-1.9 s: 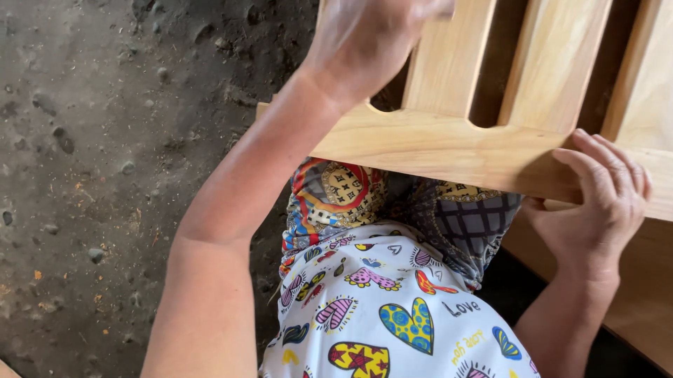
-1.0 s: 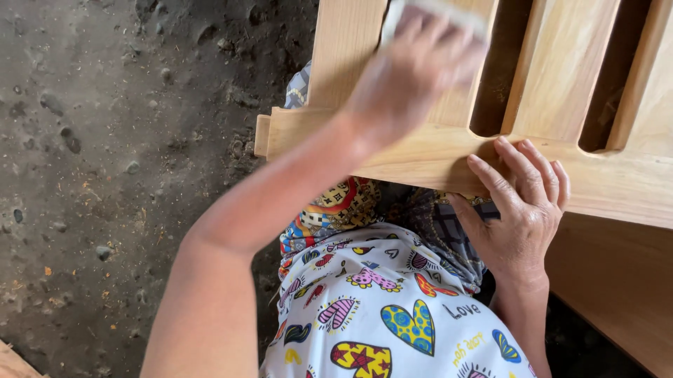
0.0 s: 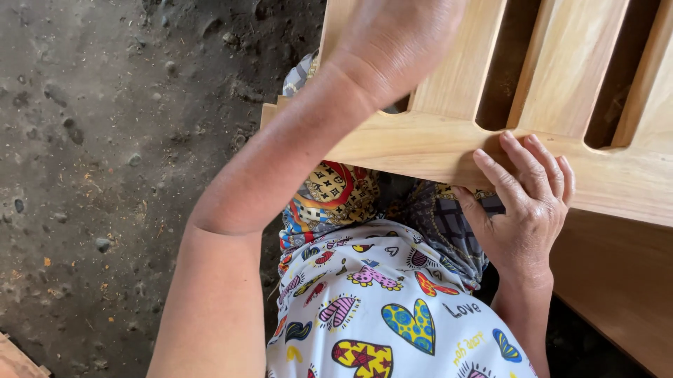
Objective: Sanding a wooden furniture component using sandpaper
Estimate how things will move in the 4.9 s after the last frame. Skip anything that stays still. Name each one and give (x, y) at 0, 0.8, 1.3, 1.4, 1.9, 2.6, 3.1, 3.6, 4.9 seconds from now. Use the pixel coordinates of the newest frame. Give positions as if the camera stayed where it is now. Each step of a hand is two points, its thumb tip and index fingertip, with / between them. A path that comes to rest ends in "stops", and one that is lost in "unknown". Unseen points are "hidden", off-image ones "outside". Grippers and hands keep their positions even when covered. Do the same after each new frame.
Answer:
slatted wooden panel: (618, 63) (620, 55) (635, 55) (630, 60) (624, 57) (586, 69) (502, 33) (496, 34) (493, 34)
folded maroon sandpaper: (479, 38) (450, 50) (464, 47) (479, 9) (448, 67) (460, 70) (342, 104) hidden (356, 22)
left hand: (451, 15)/outside (442, 85)/(443, 26) (440, 71)/(455, 30) (449, 35)/outside (416, 106)/(442, 55) (421, 83)/(462, 53) (343, 120)/(359, 87) unknown
right hand: (457, 181)/(478, 157) (475, 159)/(496, 132) (440, 189)/(468, 143) (441, 188)/(468, 143) (448, 175)/(468, 144) (442, 176)/(466, 144) (428, 183)/(463, 127) (426, 185)/(462, 131) (426, 176)/(460, 134)

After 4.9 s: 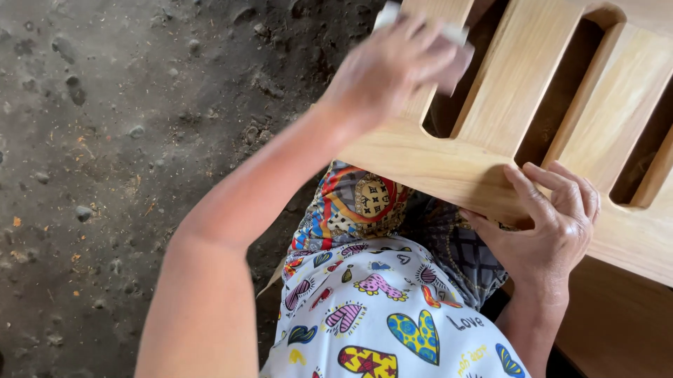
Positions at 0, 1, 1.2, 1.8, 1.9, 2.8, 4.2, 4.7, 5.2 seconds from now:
slatted wooden panel: (568, 84) (569, 102) (563, 113) (566, 130) (564, 128) (563, 126) (569, 125) (564, 131) (551, 135)
folded maroon sandpaper: (429, 44) (403, 159) (506, 196) (531, 202) outside outside outside (482, 206) (495, 179)
left hand: (424, 66)/(445, 50) (404, 179)/(430, 154) (531, 244)/(547, 194) (410, 135)/(420, 94) (407, 136)/(421, 101) (410, 141)/(430, 112) (412, 134)/(412, 102) (383, 117)/(377, 88) (381, 142)/(365, 78)
right hand: (462, 203)/(507, 169) (489, 232)/(546, 179) (559, 270)/(601, 211) (493, 220)/(501, 188) (624, 261)/(626, 228) (646, 248)/(671, 226) outside (466, 224)/(464, 200) (454, 201)/(465, 165)

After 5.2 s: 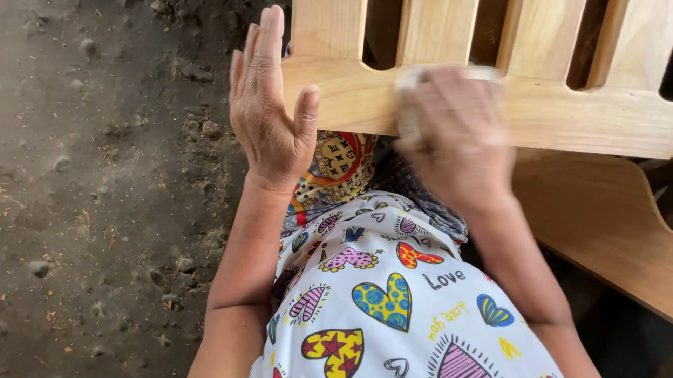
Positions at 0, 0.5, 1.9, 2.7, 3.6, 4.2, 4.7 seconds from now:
slatted wooden panel: (490, 26) (461, 11) outside outside outside outside outside
folded maroon sandpaper: (447, 100) (559, 127) (672, 28) outside outside outside outside
left hand: (312, 89)/(273, 19) (250, 106)/(234, 11) (316, 58)/(295, 15) (311, 59)/(305, 17) (307, 63)/(312, 37) (308, 61)/(313, 35) (309, 57)/(316, 31)
right hand: (412, 136)/(412, 92) (531, 132)/(531, 119) (635, 50)/(651, 12) outside unknown

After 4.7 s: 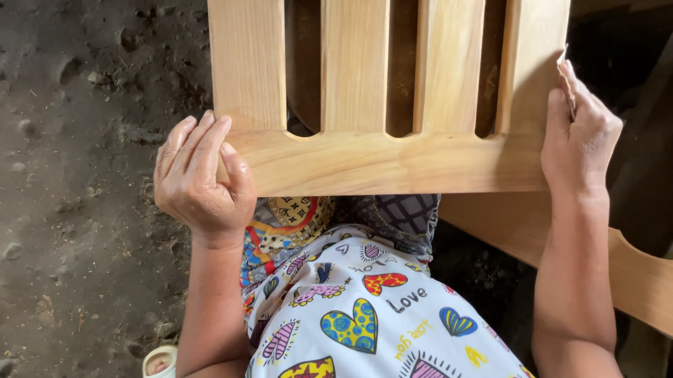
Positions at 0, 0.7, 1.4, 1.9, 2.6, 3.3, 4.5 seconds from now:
slatted wooden panel: (402, 61) (403, 66) (389, 74) (386, 73) (395, 72) (424, 94) (424, 78)
folded maroon sandpaper: (566, 79) (570, 60) (437, 74) (452, 140) (444, 66) (407, 203) (363, 36)
left hand: (223, 149)/(227, 123) (222, 156)/(227, 133) (216, 184)/(227, 167) (216, 182)/(225, 165) (219, 180)/(228, 164) (382, 208)/(390, 185) (361, 74)/(384, 23)
right hand: (560, 87)/(561, 60) (571, 69)/(557, 46) (427, 91)/(413, 59) (437, 157)/(431, 124) (428, 90)/(422, 47) (435, 194)/(421, 184) (393, 202)/(414, 156)

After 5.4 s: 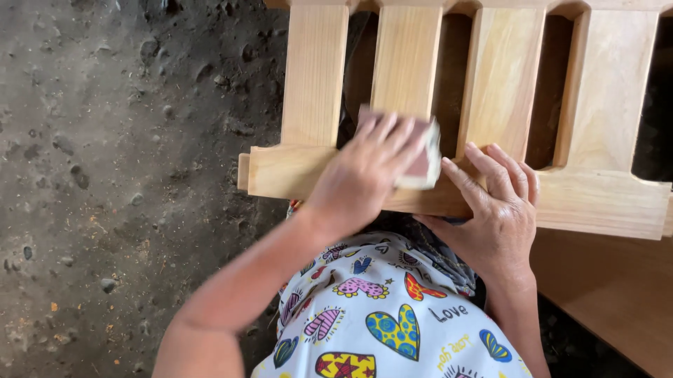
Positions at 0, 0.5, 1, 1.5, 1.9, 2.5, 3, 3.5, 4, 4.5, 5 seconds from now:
slatted wooden panel: (450, 89) (448, 89) (445, 88) (443, 87) (437, 92) (431, 99) (427, 94) (427, 88) (422, 90) (431, 88) (442, 90)
folded maroon sandpaper: (402, 147) (439, 31) (403, 98) (385, 160) (432, 38) (312, 130) (314, 70) (314, 145) (344, 136) (373, 128) (416, 47)
left hand: (400, 159)/(428, 123) (428, 56)/(446, 17) (395, 117)/(429, 86) (383, 175)/(411, 144) (422, 58)/(443, 19) (315, 159)/(315, 130) (310, 82)/(334, 59) (308, 155)/(328, 126) unknown
right hand: (414, 208)/(444, 163) (415, 209)/(444, 162) (411, 207)/(443, 160) (413, 207)/(442, 163) (411, 209)/(441, 162) (407, 203)/(400, 157) (415, 203)/(401, 159) (417, 197)/(402, 159) (414, 197)/(398, 159) (417, 192)/(402, 158) (420, 196)/(404, 158)

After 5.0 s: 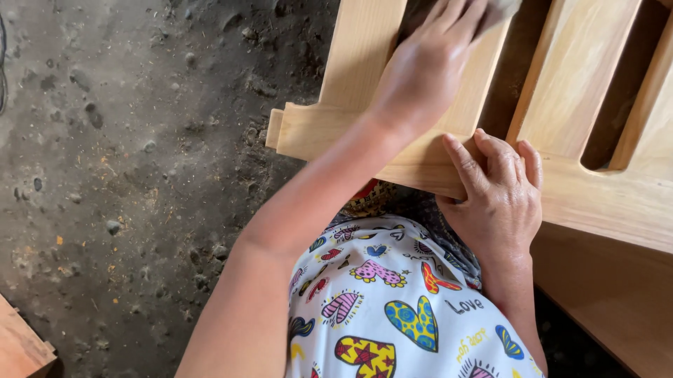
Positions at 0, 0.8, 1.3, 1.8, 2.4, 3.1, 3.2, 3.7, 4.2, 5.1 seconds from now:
slatted wooden panel: (515, 63) (504, 66) (505, 63) (505, 63) (503, 61) (506, 61) (505, 60) (502, 64) (496, 81) (496, 90)
folded maroon sandpaper: (486, 15) (406, 57) (353, 86) (355, 96) (357, 104) (355, 116) (360, 73) (354, 51) (425, 170) outside
left hand: (463, 44)/(484, 6) (451, 25)/(469, 16) (333, 113)/(354, 80) (369, 14)/(385, 9) (355, 121)/(380, 99) (359, 141)/(375, 108) (360, 96)/(386, 63) (356, 88)/(371, 42) (412, 185)/(445, 170) (379, 138)/(363, 94)
right hand: (454, 181)/(449, 136) (449, 183)/(443, 138) (448, 185)/(443, 140) (446, 180)/(445, 137) (450, 174)/(443, 136) (449, 177)/(444, 138) (449, 178)/(443, 138) (450, 179)/(444, 138) (561, 208)/(601, 173) (640, 239)/(656, 215)

